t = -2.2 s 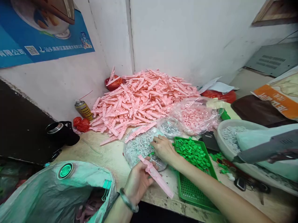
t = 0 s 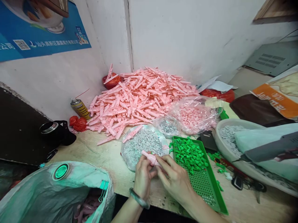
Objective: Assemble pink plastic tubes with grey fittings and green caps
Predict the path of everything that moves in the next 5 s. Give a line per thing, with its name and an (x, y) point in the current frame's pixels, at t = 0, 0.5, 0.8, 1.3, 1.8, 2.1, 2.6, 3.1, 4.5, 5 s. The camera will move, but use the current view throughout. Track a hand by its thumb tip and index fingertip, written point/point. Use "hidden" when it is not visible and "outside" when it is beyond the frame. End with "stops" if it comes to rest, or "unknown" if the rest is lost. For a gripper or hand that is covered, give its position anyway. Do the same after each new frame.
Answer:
pink plastic tube half-shell: (156, 164) (156, 165) (155, 165) (163, 168) (158, 160) (158, 157) (152, 154) (154, 153) (162, 172) (161, 166)
pink plastic tube half-shell: (154, 160) (155, 162) (155, 162) (163, 166) (158, 158) (158, 155) (152, 152) (154, 152) (163, 172) (162, 165)
left hand: (151, 157)/(152, 153) (155, 155)/(153, 155) (156, 154)/(154, 157) (156, 157)/(154, 153) (149, 153)/(148, 149) (147, 149)/(148, 148) (148, 150)/(146, 149) (153, 150)/(144, 146) (160, 153)/(165, 156) (161, 161)/(158, 155)
right hand: (159, 166)/(153, 156) (160, 170)/(152, 158) (160, 170)/(153, 158) (165, 169)/(166, 173) (164, 166)/(165, 167) (183, 129)/(179, 131) (189, 124)/(188, 122) (178, 157)/(174, 150) (172, 169)/(165, 164) (171, 170)/(165, 170)

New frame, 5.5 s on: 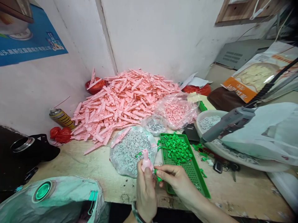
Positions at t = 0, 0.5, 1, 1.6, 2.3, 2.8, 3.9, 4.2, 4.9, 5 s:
pink plastic tube half-shell: (147, 166) (146, 169) (145, 168) (145, 171) (147, 167) (153, 182) (161, 183) (161, 184) (168, 191) (167, 190)
pink plastic tube half-shell: (148, 165) (147, 168) (146, 167) (146, 171) (148, 166) (154, 181) (162, 183) (163, 184) (169, 191) (169, 191)
grey electric screwdriver: (228, 125) (228, 125) (228, 125) (228, 125) (228, 125) (237, 131) (217, 167) (211, 178) (248, 213) (249, 214)
left hand: (149, 168)/(143, 159) (145, 169)/(147, 161) (144, 168)/(145, 161) (142, 173)/(145, 163) (146, 166)/(149, 160) (168, 177)/(158, 172) (161, 164)/(167, 171) (159, 164)/(166, 173) (164, 168)/(171, 180) (164, 168)/(171, 181)
right hand: (155, 173)/(151, 173) (153, 175)/(149, 174) (152, 177)/(149, 177) (152, 178)/(149, 177) (152, 177)/(148, 178) (230, 136)/(217, 131) unknown

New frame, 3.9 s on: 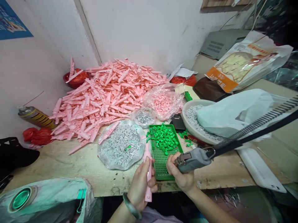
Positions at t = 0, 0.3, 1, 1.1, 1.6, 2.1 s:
pink plastic tube half-shell: (148, 172) (149, 173) (154, 179) (153, 179) (152, 184) (151, 182)
pink plastic tube half-shell: (149, 172) (150, 173) (155, 179) (155, 178) (153, 184) (152, 182)
grey electric screwdriver: (196, 152) (191, 162) (216, 191) (217, 192) (220, 190) (220, 191)
left hand: (148, 155)/(154, 161) (146, 155)/(153, 163) (150, 158)/(158, 168) (150, 158)/(157, 170) (158, 171)/(159, 172) (159, 169)/(157, 169)

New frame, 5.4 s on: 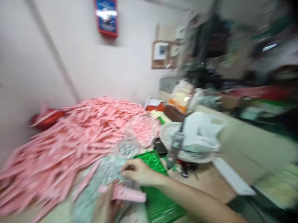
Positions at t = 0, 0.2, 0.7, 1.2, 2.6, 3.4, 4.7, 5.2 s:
pink plastic tube half-shell: hidden (120, 206) (116, 213) (109, 218) (114, 215) outside outside (114, 216)
pink plastic tube half-shell: (87, 179) (87, 179) (87, 179) (87, 179) (87, 179) (87, 179) (88, 182) (121, 204)
right hand: (120, 175)/(118, 177) (127, 198)/(125, 205) (121, 210)/(118, 221) (112, 197)/(112, 202) (116, 187)/(114, 192) (115, 190)/(115, 190) (89, 186)/(78, 182) (119, 209)/(111, 201)

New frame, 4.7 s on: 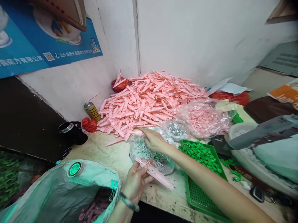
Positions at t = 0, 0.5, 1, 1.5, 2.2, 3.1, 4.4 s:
pink plastic tube half-shell: (155, 173) (164, 168) (167, 169) (165, 168) (168, 161) (163, 161) (165, 171)
pink plastic tube half-shell: (143, 135) (169, 165) (167, 166) (165, 165) (169, 159) (164, 159) (167, 171)
left hand: (150, 163)/(147, 160) (163, 161)/(162, 158) (163, 163)/(164, 159) (166, 159)/(163, 159) (157, 151)/(157, 151) (163, 156)/(152, 152) (161, 154)/(164, 157)
right hand: (147, 138)/(139, 132) (169, 167)/(163, 157) (170, 170)/(163, 161) (169, 172)/(160, 163) (199, 116)/(194, 112) (188, 163)/(183, 160) (180, 160)/(178, 158)

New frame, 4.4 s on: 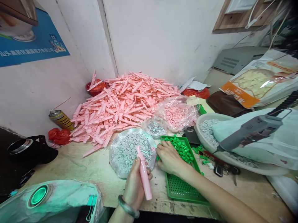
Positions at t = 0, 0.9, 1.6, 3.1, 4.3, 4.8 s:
pink plastic tube half-shell: (143, 173) (143, 164) (157, 185) (164, 187) (161, 186) (165, 190)
pink plastic tube half-shell: (144, 173) (144, 164) (158, 184) (165, 187) (162, 186) (166, 190)
grey electric screwdriver: (248, 133) (248, 133) (244, 129) (237, 181) hidden hidden
small green plastic cap: (157, 159) (152, 169) hidden hidden hidden hidden
left hand: (139, 157)/(143, 158) (147, 163)/(145, 158) (171, 178)/(162, 174) (159, 165)/(170, 173) (156, 164)/(167, 178) (160, 166)/(168, 184)
right hand: (159, 158)/(158, 157) (152, 171)/(146, 170) (231, 135)/(225, 131) (196, 176)/(199, 182) (208, 192)/(205, 198) (188, 208)/(190, 209)

